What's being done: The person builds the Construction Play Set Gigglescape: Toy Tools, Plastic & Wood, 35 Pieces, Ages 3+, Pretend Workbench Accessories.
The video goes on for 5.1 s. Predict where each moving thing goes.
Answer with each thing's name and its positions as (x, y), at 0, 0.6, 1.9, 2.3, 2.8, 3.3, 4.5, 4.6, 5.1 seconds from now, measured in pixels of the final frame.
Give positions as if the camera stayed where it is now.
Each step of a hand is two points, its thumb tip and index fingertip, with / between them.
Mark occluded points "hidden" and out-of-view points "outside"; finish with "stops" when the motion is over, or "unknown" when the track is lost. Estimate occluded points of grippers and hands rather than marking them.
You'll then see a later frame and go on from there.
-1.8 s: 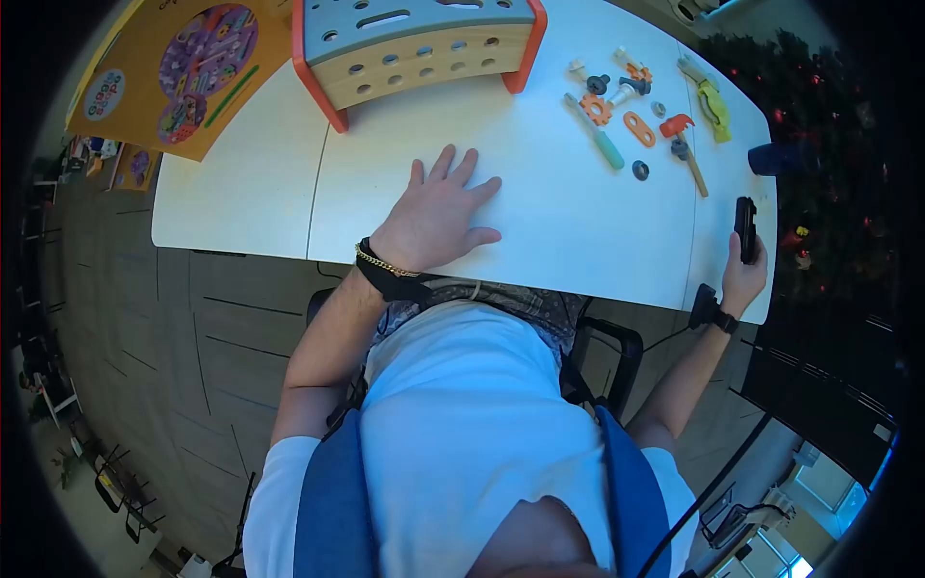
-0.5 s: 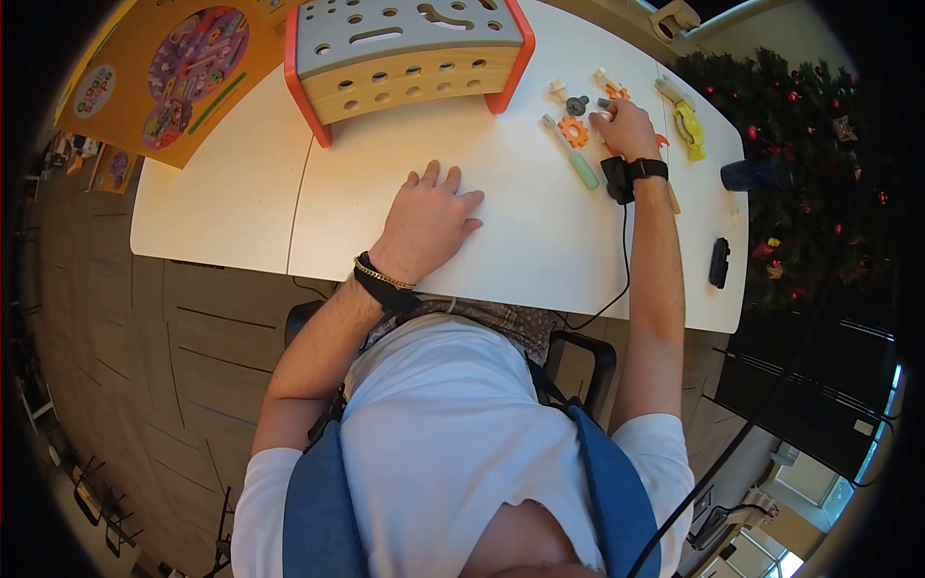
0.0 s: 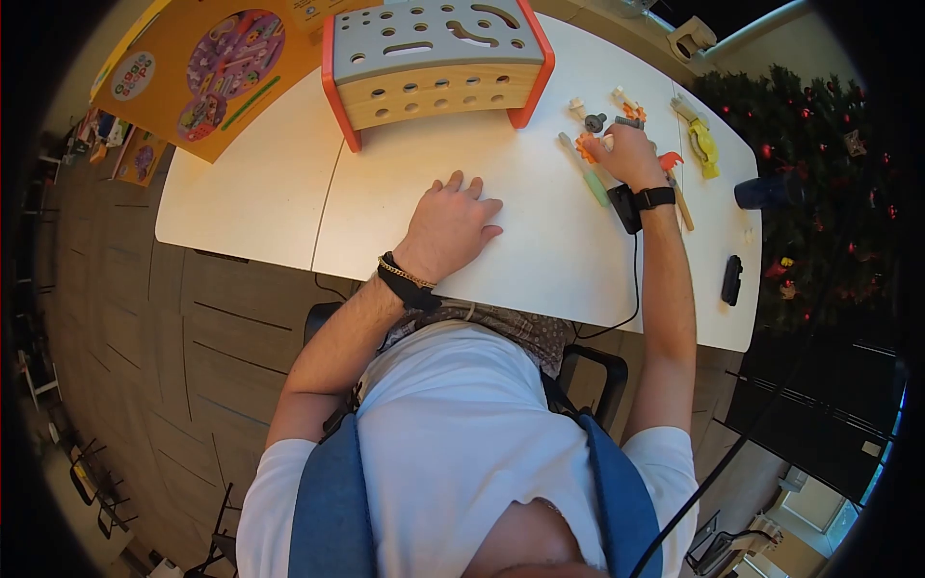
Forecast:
orange toy gear: (587, 147) (594, 136) (390, 102) (398, 104) (419, 116) (421, 115) (407, 92) stops
white toy bolt: (606, 142) hidden (418, 120) (408, 127) (420, 137) (418, 118) (409, 105) stops
left hand: (490, 227)/(488, 207) (508, 202)/(500, 190) (377, 112)/(384, 95) (391, 116)/(391, 97) (408, 127)/(406, 101) (376, 107)/(358, 77) (407, 117)/(387, 55) stops
right hand: (585, 137)/(610, 138) (582, 145)/(607, 143) (426, 130)/(422, 94) (414, 148)/(410, 101) (419, 150)/(419, 99) (422, 132)/(431, 98) (433, 88)/(450, 59) (432, 93)/(443, 43) (421, 99)/(431, 38)

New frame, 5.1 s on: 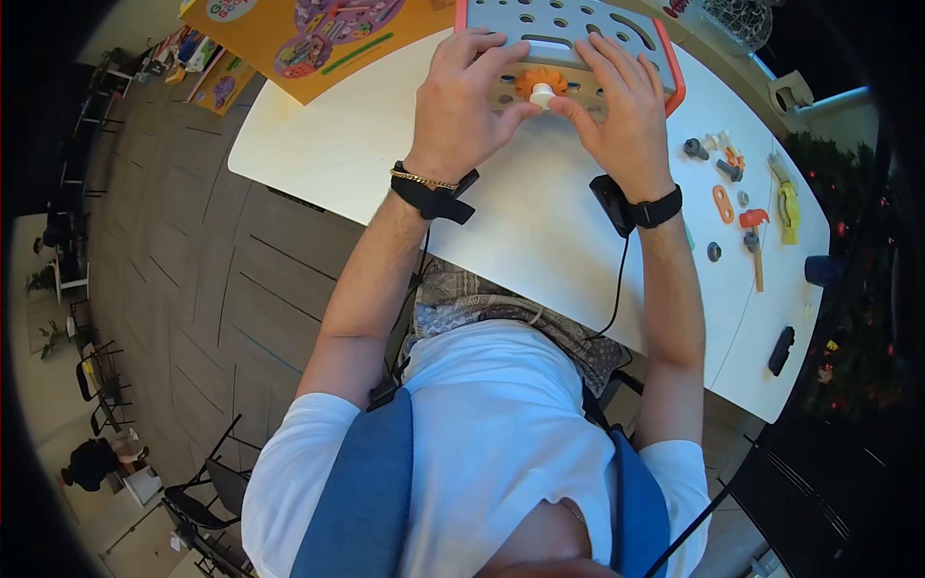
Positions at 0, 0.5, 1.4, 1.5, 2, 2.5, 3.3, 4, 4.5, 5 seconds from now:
wooden toy workbench: (564, 53) (562, 54) (582, 62) (581, 61) (569, 63) (558, 63) (594, 70) (597, 74) (598, 71) (577, 73)
gray toy bolt: (752, 240) (752, 240) (752, 240) (752, 240) (752, 240) (752, 240) (752, 240) (752, 240) (750, 240) (642, 136)
gray toy bolt: (695, 149) (695, 149) (695, 149) (695, 149) (695, 149) (698, 152) (723, 185) stops
left hand: (532, 105)/(523, 45) (520, 95)/(524, 47) (521, 96)/(532, 45) (523, 97)/(533, 44) (521, 106)/(534, 50) (519, 116)/(531, 57) (529, 117)/(543, 58) (532, 105)/(547, 57) (530, 116)/(547, 61) (591, 117)/(622, 39)
right hand: (551, 96)/(575, 37) (545, 102)/(574, 38) (555, 102)/(595, 53) (553, 102)/(592, 52) (708, 130)/(719, 129) (688, 151)/(704, 153) (711, 194)/(720, 183) (783, 233)/(792, 223) (743, 238)/(749, 231) (635, 150)/(649, 129)

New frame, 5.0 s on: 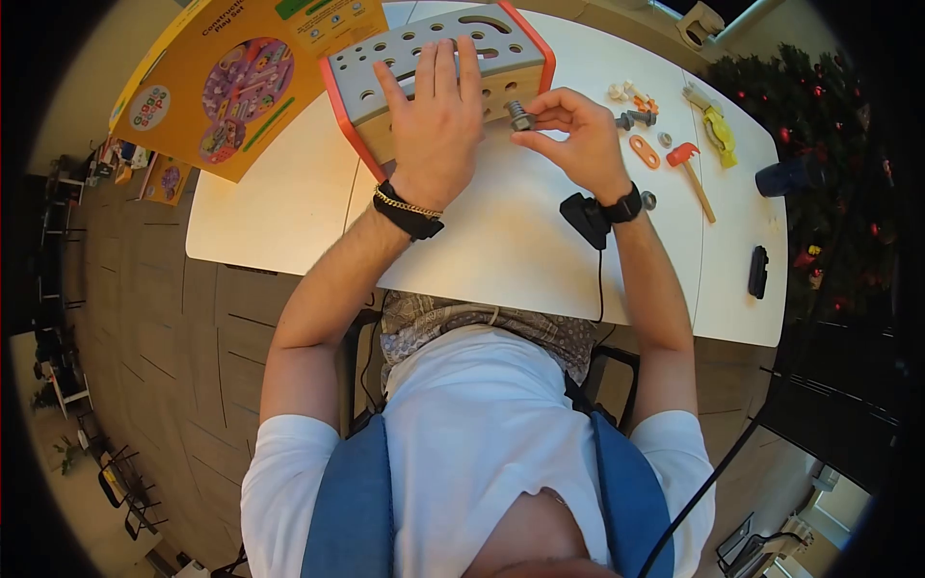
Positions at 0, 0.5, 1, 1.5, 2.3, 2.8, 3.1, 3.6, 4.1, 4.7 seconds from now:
wooden toy workbench: (437, 84) (433, 81) (442, 60) (490, 26) (529, 160) (533, 184) (536, 190) (537, 189) (517, 205) (436, 118)
orange toy gear: hidden hidden hidden (421, 59) (445, 156) (448, 194) (450, 201) (451, 205) (452, 229) (373, 200)
white toy bolt: hidden hidden hidden hidden hidden (435, 199) (437, 206) (439, 209) (445, 229) hidden
gray toy bolt: (519, 116) (500, 90) (483, 68) outside (450, 103) (437, 131) (434, 141) (418, 146) (394, 173) (273, 151)
gray toy nut: (649, 201) (649, 201) (650, 200) (648, 201) (513, 110) (486, 132) hidden hidden hidden hidden
left hand: (473, 117)/(465, 36) (478, 94)/(499, 49) (457, 82)/(512, 50) (475, 62)/outside (478, 150)/(431, 78) (487, 195)/(430, 96) (484, 205)/(436, 108) (487, 213)/(439, 111) (500, 249)/(447, 118) (444, 224)/(345, 60)
right hand: (520, 131)/(527, 107) (500, 100)/(530, 94) (646, 197)/(656, 180) (644, 207)/(645, 181) (523, 97)/(508, 94) (484, 101)/(480, 136) (476, 119)/(495, 174) (482, 134)/(487, 153) (489, 156)/(479, 156) (658, 147)/(576, 151)

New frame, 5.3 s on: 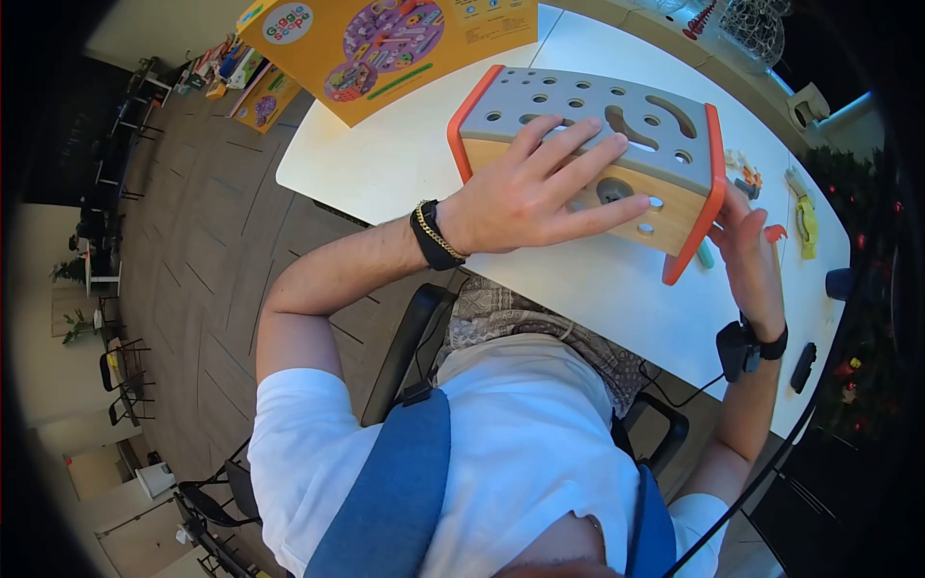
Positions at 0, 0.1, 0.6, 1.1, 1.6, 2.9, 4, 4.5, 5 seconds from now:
wooden toy workbench: (590, 156) (593, 146) (591, 132) (598, 115) (595, 119) (591, 131) stops
white toy bolt: (734, 160) (734, 160) (734, 160) (734, 160) (732, 162) (685, 135) (676, 139) (678, 178) (679, 160)
green-handled toy screwdriver: (699, 235) (699, 235) (699, 235) (699, 235) (699, 235) (699, 235) (786, 206) (771, 193) (734, 132)
left hand: (584, 197)/(643, 201) (591, 190)/(644, 195) (586, 169)/(635, 170) (599, 154)/(648, 151) (596, 151)/(646, 150) (686, 149)/(686, 123) (680, 149)/(680, 133) (675, 192)/(680, 166) (679, 172)/(679, 137)
right hand: (758, 205)/(702, 160) (733, 185)/(695, 154) (734, 223)/(733, 216) (750, 150)/(746, 136) (729, 166)/(731, 151) (728, 195)/(742, 190) (816, 206)/(816, 195) (829, 231)/(818, 179) (765, 123)/(757, 101)

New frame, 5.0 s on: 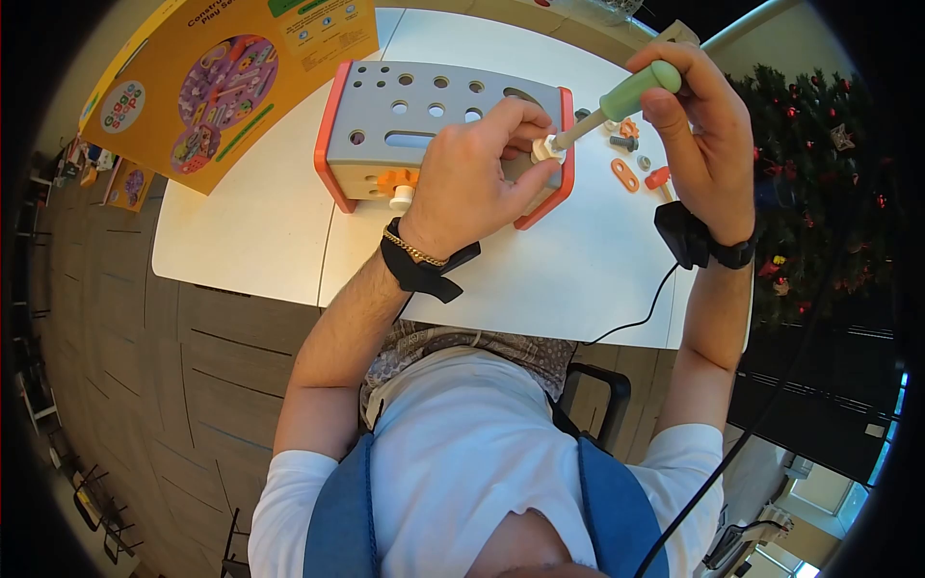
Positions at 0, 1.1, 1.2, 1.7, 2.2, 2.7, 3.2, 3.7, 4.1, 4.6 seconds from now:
green-handled toy screwdriver: (610, 110) (603, 94) (594, 81) (589, 101) (588, 108) (600, 114) (600, 110) (607, 114) (600, 109) (700, 176)
left hand: (549, 158)/(542, 121) (577, 127)/(576, 107) (574, 125)/(572, 105) (575, 131)/(577, 113) (571, 136)/(574, 117) (586, 129)/(583, 103) (587, 129)/(583, 103) (578, 131)/(579, 109) (576, 130)/(572, 109) (467, 180)/(458, 109)
right hand: (645, 88)/(632, 64) (613, 80)/(617, 34) (611, 89)/(612, 42) (628, 79)/(631, 49) (611, 91)/(622, 67) (600, 96)/(609, 60) (615, 88)/(636, 74) (628, 97)/(627, 73) (609, 87)/(607, 72) (729, 142)/(709, 148)

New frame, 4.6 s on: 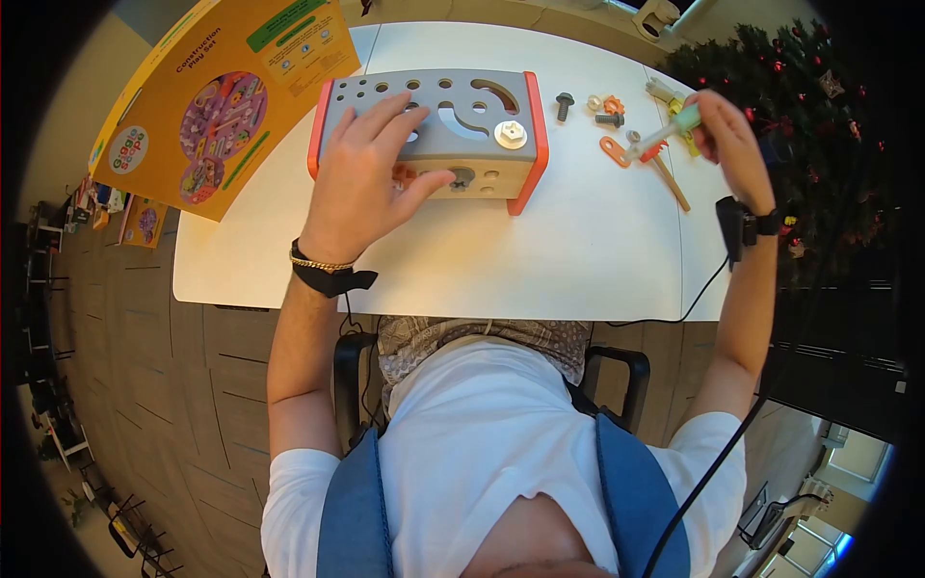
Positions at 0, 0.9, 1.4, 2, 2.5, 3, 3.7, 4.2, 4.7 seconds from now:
wooden toy workbench: (429, 136) (448, 133) (446, 147) stops
green-handled toy screwdriver: (669, 131) (607, 208) stops
orange two-hole link plate: (614, 152) (609, 144) (615, 151) (570, 242) (552, 216) (566, 218) (562, 254) (539, 218) (536, 208)
gray toy bolt: (610, 120) (610, 120) (610, 120) (611, 118) (612, 123) (580, 215) (559, 233) (530, 195) (522, 184)
gray toy bolt: (564, 105) (564, 105) (564, 105) (564, 105) (564, 105) (564, 105) (562, 106) (615, 144) (540, 226)
left hand: (444, 173)/(425, 110) (458, 166)/(444, 119) (545, 240)/(547, 226) (568, 239)/(575, 231) (549, 211)/(555, 202) (560, 216)/(565, 183) (561, 237)/(560, 215) (524, 191)/(520, 182) (506, 181)/(502, 165)
right hand: (700, 96)/(683, 107) (605, 148)/(619, 143) (612, 140)/(615, 131) (621, 122)/(619, 113) (618, 137)/(622, 128) (580, 230)/(597, 232) (560, 85)/(571, 85) (610, 155)/(639, 120) (551, 247)/(550, 215)

